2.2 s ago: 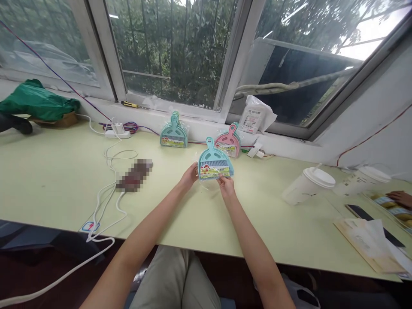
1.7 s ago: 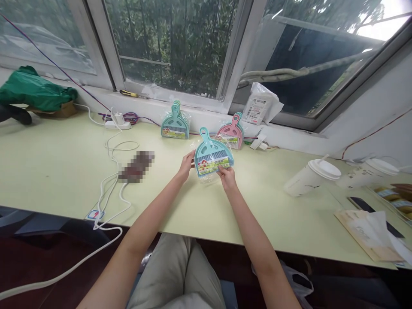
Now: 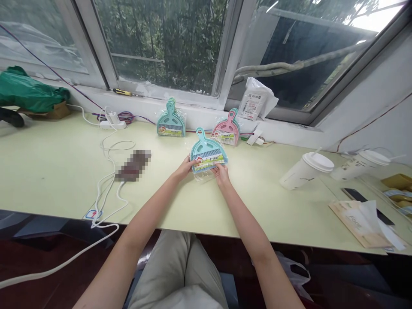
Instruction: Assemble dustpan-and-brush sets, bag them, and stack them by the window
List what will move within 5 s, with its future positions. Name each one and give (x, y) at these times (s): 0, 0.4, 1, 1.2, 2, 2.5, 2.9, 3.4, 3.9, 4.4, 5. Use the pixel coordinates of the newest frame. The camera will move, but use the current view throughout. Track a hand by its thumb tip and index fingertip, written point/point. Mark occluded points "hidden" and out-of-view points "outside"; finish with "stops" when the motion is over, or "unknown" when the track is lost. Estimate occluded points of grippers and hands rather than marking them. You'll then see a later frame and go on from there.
blue dustpan-and-brush set: (207, 154) (206, 155) (198, 154) (200, 156) (204, 158) (211, 155) (204, 154) (173, 133) (167, 120) (168, 121) (170, 118)
left hand: (201, 162)/(199, 155) (201, 162)/(199, 155) (192, 159)/(194, 155) (195, 162)/(197, 159) (199, 171)/(198, 157) (198, 161)/(201, 158) (190, 161)/(189, 152) (164, 142)/(161, 135) unknown
right hand: (214, 162)/(216, 160) (215, 162)/(215, 160) (214, 164)/(214, 161) (216, 163)/(215, 163) (217, 163)/(219, 158) (220, 163)/(225, 161) unknown

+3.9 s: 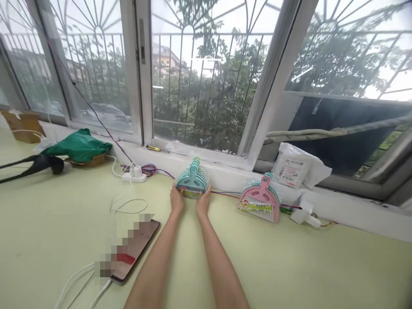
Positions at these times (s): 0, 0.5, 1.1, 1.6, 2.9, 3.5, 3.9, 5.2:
pink dustpan: (260, 200) (260, 200) (260, 200) (257, 205) (255, 208) (259, 207) (250, 223) (219, 224)
pink brush with white bristles: (259, 202) (259, 202) (259, 202) (257, 207) (254, 210) (258, 209) (249, 226) (222, 226)
colorful paper label strip: (256, 208) (256, 208) (256, 208) (254, 219) (253, 222) (259, 224) (255, 252) outside
clear plastic bag: (260, 201) (260, 201) (260, 201) (257, 206) (255, 209) (259, 208) (251, 226) (219, 228)
right hand: (202, 192)/(211, 186) (205, 191)/(217, 189) (208, 203)/(217, 192) (273, 218)/(280, 218) (271, 219)/(273, 218) (275, 223)/(277, 221) (272, 244)/(273, 237) (311, 276)/(342, 271)

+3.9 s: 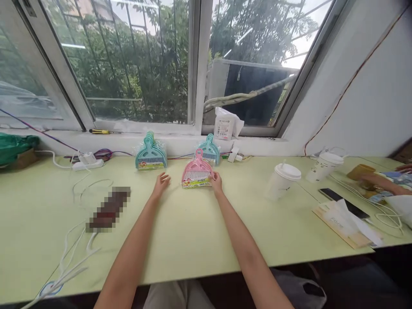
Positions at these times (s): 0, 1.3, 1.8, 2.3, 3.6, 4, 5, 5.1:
pink dustpan: (198, 172) (176, 177) (182, 178) (189, 179) (202, 181) (188, 186) (199, 195) (199, 194)
pink brush with white bristles: (198, 173) (178, 178) (184, 180) (191, 182) (205, 182) (191, 189) (199, 198) (199, 196)
colorful paper label strip: (196, 183) (225, 192) stops
clear plastic bag: (198, 173) (176, 179) (181, 179) (187, 179) (128, 183) (125, 187) stops
right hand: (209, 177)/(210, 174) (223, 183)/(235, 175) (200, 186)/(198, 191) (199, 188)/(200, 187) (210, 186)/(212, 182) (204, 185)/(207, 179) (199, 185)/(201, 185) (200, 185)/(202, 185)

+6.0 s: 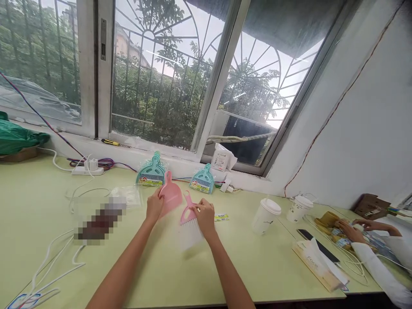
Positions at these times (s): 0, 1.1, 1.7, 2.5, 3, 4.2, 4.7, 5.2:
pink dustpan: (170, 196) (186, 219) (187, 215) (192, 222) (179, 212) (182, 206) (188, 209) (187, 209)
pink brush with white bristles: (189, 221) (187, 214) (186, 213) (192, 220) (181, 215) (184, 206) (190, 210) (189, 210)
colorful paper label strip: (221, 217) (221, 217) (221, 217) (221, 217) (221, 217) (190, 209) (196, 213) (195, 212)
left hand: (163, 196)/(164, 186) (178, 217)/(178, 220) (174, 214)/(178, 216) (179, 218)/(183, 217) (178, 208)/(177, 199) (184, 216)/(182, 200) (191, 222)/(189, 203) (189, 216)/(179, 200)
right hand: (192, 205)/(193, 208) (186, 212)/(186, 212) (182, 211)/(180, 213) (188, 216)/(186, 218) (182, 203)/(181, 204) (188, 214)/(193, 200) (195, 212)/(196, 210) (195, 214)/(196, 209)

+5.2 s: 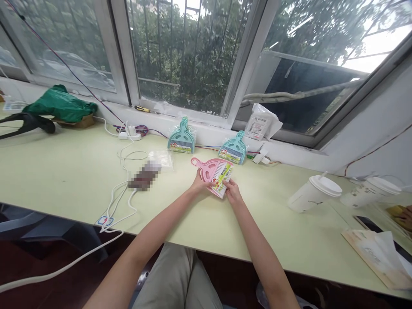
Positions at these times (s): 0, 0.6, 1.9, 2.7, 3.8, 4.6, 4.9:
pink dustpan: (214, 175) (231, 171) (217, 179) (217, 179) (222, 169) stops
pink brush with white bristles: (216, 176) (232, 172) (218, 180) (219, 180) (222, 171) stops
colorful paper label strip: (222, 179) (237, 175) (222, 181) (224, 181) (226, 177) (230, 177) (227, 178)
clear plastic bag: (160, 160) (181, 167) (185, 167) (191, 169) (220, 170) (224, 173) (223, 173)
left hand: (216, 182)/(206, 165) (199, 173)/(203, 168) (189, 178)/(194, 179) (199, 176)/(205, 167) (216, 178)/(217, 174) (222, 181)/(223, 177) (221, 182)/(221, 176)
right hand: (222, 180)/(223, 176) (236, 178)/(237, 175) (224, 183)/(226, 180) (222, 184)/(224, 179) (226, 178)/(229, 174) stops

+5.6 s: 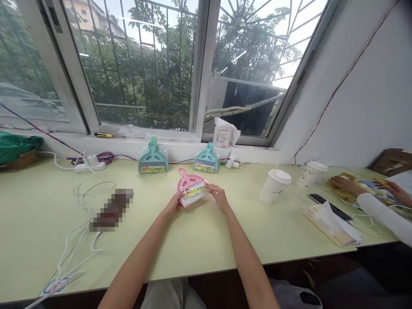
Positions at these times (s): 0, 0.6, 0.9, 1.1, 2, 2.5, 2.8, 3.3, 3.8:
pink dustpan: (192, 187) (198, 188) (195, 176) (180, 170) (152, 162) stops
pink brush with white bristles: (192, 189) (198, 190) (194, 178) (180, 172) (153, 164) stops
colorful paper label strip: (194, 190) (200, 194) (192, 186) (179, 179) (153, 172) stops
clear plastic bag: (192, 189) (198, 190) (195, 177) (180, 171) (152, 163) stops
blue dustpan-and-brush set: (206, 160) (206, 160) (206, 160) (206, 160) (206, 160) (204, 160) (205, 159) (207, 162) (189, 186)
clear plastic bag: (206, 160) (206, 160) (206, 160) (206, 160) (206, 160) (204, 161) (205, 160) (207, 163) (190, 189)
left hand: (187, 192)/(190, 192) (193, 195)/(187, 186) (178, 185)/(179, 186) (164, 178)/(164, 179) (142, 169)/(136, 165) (154, 173)/(150, 169) (170, 178)/(173, 178) (171, 177)/(175, 181) (180, 187)/(166, 181)
right hand: (207, 189)/(206, 185) (207, 192)/(208, 188) (200, 186)/(206, 184) (186, 179)/(191, 177) (161, 169)/(170, 158) (210, 172)/(214, 167) (215, 165)/(218, 164) (221, 171)/(220, 172) (208, 188)/(208, 188)

